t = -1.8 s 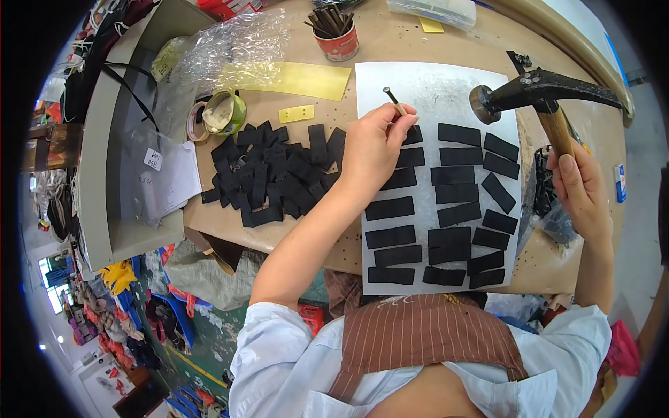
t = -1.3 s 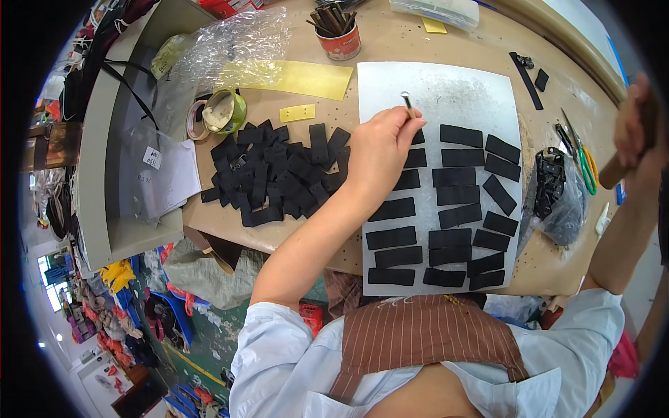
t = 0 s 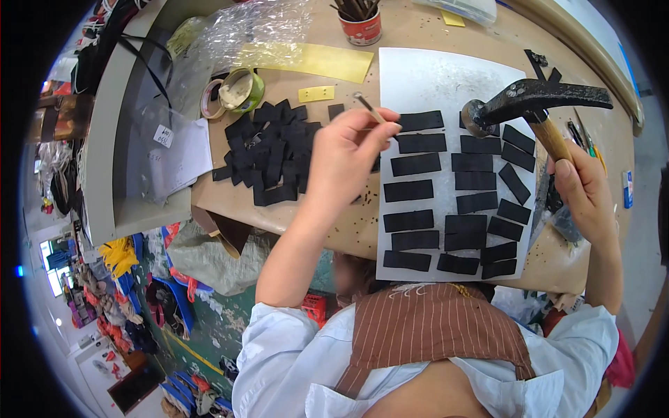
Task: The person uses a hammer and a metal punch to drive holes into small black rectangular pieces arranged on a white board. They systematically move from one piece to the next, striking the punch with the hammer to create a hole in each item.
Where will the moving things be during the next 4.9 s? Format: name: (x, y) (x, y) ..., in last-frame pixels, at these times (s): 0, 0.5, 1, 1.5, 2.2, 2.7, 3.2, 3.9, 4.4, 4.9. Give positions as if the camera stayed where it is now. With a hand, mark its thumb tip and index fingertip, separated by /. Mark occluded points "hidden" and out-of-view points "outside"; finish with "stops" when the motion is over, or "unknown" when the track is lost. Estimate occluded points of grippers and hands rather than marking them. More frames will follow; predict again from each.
hammer with black head and wooden handle: (534, 111) (522, 102) (482, 68) hidden (586, 111) (642, 202) (597, 73) (558, 127) (536, 127) (542, 54)
thin metal hole punch: (376, 116) (383, 122) (384, 122) (401, 128) (427, 117) (433, 120) (423, 121) (374, 126) (386, 145) (400, 152)
left hand: (389, 127)/(393, 120) (395, 129)/(399, 128) (396, 135)/(392, 135) (410, 139)/(400, 140) (437, 128)/(436, 127) (439, 129)/(436, 126) (435, 131)/(430, 132) (395, 134)/(398, 131) (397, 154)/(400, 151) (402, 160)/(398, 156)
right hand: (559, 161)/(558, 176) (556, 149)/(554, 167) (526, 126)/(519, 142) unknown

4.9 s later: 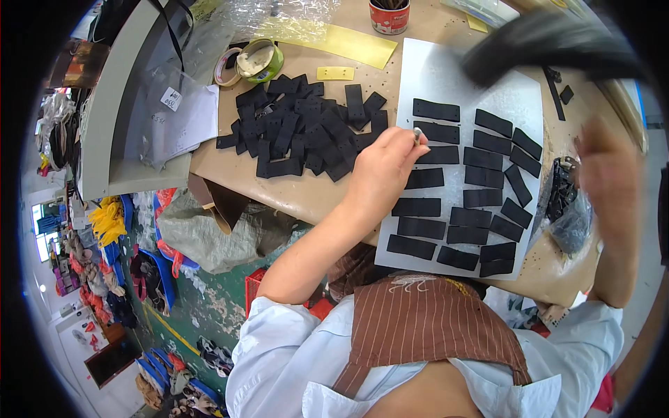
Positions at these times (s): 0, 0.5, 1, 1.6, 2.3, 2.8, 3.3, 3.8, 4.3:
hammer with black head and wooden handle: (570, 61) (652, 141) (603, 106) (612, 123) hidden (572, 113) (553, 152) (549, 143) (539, 144)
thin metal hole punch: (416, 139) (406, 134) (426, 126) (441, 128) (444, 131) (443, 129) (382, 156) (393, 154) (388, 155)
left hand: (417, 146)/(413, 142) (417, 144)/(410, 145) (438, 136)/(440, 132) (452, 139)/(449, 140) (454, 144)/(444, 143) (452, 143)/(442, 145) (393, 164)/(398, 157) (403, 165)/(403, 160) (401, 162)/(402, 160)

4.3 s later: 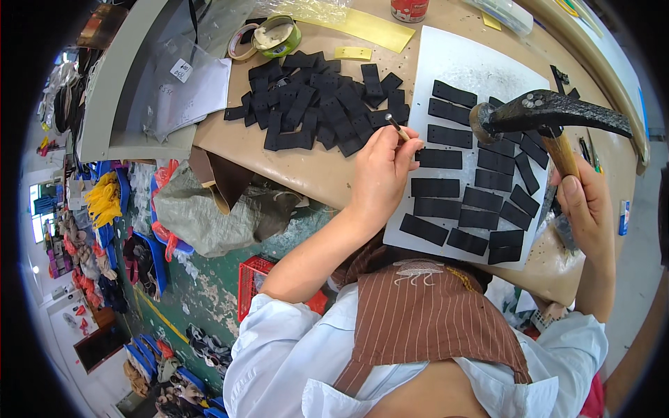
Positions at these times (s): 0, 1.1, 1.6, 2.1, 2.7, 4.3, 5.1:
hammer with black head and wooden handle: (550, 127) (644, 205) (648, 204) (644, 213) (583, 159) (524, 153) (549, 169)
thin metal hole punch: (401, 133) (408, 134) (405, 139) (423, 151) (455, 146) hidden (409, 160)
left hand: (415, 141)/(415, 139) (419, 145)/(418, 145) (414, 151)/(414, 147) (429, 164)/(427, 155) (456, 155)/(459, 155) (462, 167)/(453, 163) (415, 172)/(421, 167)

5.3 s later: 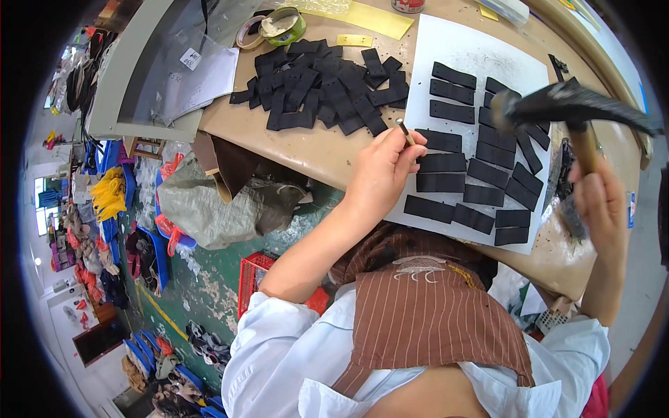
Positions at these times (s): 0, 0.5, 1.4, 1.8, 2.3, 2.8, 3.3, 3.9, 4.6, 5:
hammer with black head and wooden handle: (576, 121) (597, 82) (594, 152) (609, 146) (525, 129) (656, 235) (511, 228) (484, 201) (492, 175) (523, 146)
thin metal hole punch: (409, 137) (413, 137) (452, 132) (449, 131) (454, 136) (460, 141) (432, 126) (386, 156) (411, 155) (420, 158)
left hand: (416, 147)/(420, 144) (419, 147)/(412, 150) (458, 143)/(456, 139) (458, 141)/(457, 138) (458, 149)/(453, 146) (467, 153)/(459, 150) (453, 129)/(439, 129) (400, 162)/(395, 139) (419, 163)/(422, 159) (420, 166)/(420, 165)
right hand: (599, 173)/(582, 172) (596, 158)/(569, 157) (601, 202)/(584, 201) (616, 194)/(594, 188) (585, 171)/(574, 168) unknown

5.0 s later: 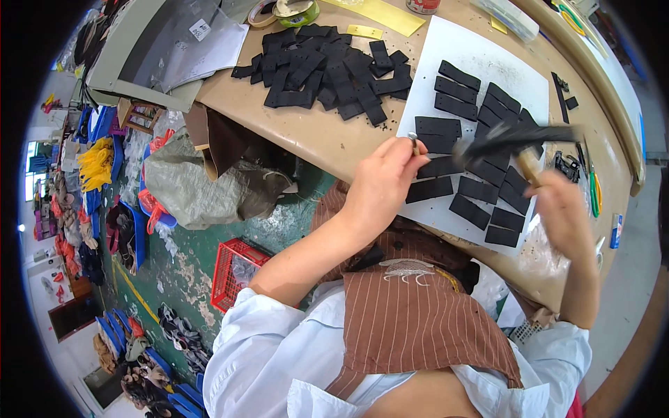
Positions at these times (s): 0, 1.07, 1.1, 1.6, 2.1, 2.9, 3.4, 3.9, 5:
hammer with black head and wooden handle: (520, 148) (499, 152) (492, 159) (590, 165) (658, 199) (641, 233) (562, 176) (481, 190) (551, 165)
thin metal hole punch: (416, 148) hidden hidden (454, 134) (454, 134) (466, 148) (415, 134) (402, 174) (410, 169)
left hand: (415, 156)/(415, 155) (434, 173)/(425, 165) (434, 175)/(424, 166) (460, 148)/(457, 148) (462, 149)/(459, 147) (468, 163)/(460, 158) (433, 144)/(435, 142) (412, 182)/(413, 178) (420, 182)/(408, 180)
right hand: (536, 191)/(538, 196) (558, 193)/(559, 192) (525, 199)/(537, 195) (595, 206)/(576, 207) unknown

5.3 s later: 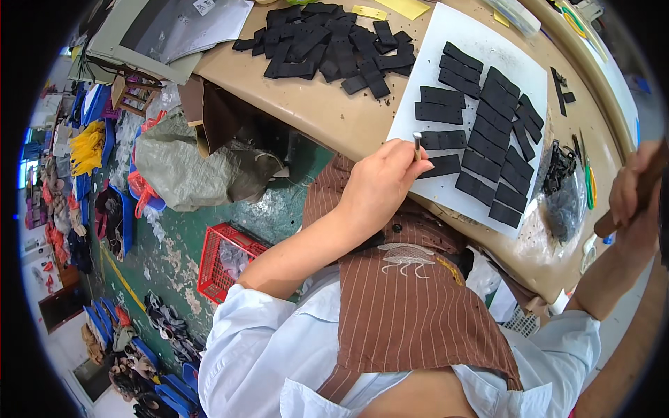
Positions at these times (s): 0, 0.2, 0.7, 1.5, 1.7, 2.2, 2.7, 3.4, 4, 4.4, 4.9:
hammer with black head and wooden handle: (640, 194) (503, 153) (580, 166) (627, 146) (650, 151) (614, 148) (546, 107) (534, 113) (592, 57) hidden (593, 111)
thin metal hole punch: (417, 149) (426, 147) (446, 143) (441, 139) (446, 145) (431, 120) (487, 42) (484, 56) (484, 56) (493, 64) (513, 69)
left hand: (425, 165)/(412, 159) (418, 167)/(406, 163) (453, 155)/(449, 151) (450, 152)/(447, 153) (456, 162)/(443, 157) (446, 128)/(443, 133) (495, 54)/(494, 53) (489, 65)/(488, 64) (490, 66)/(486, 65) (493, 72)/(488, 68) (515, 76)/(511, 76)

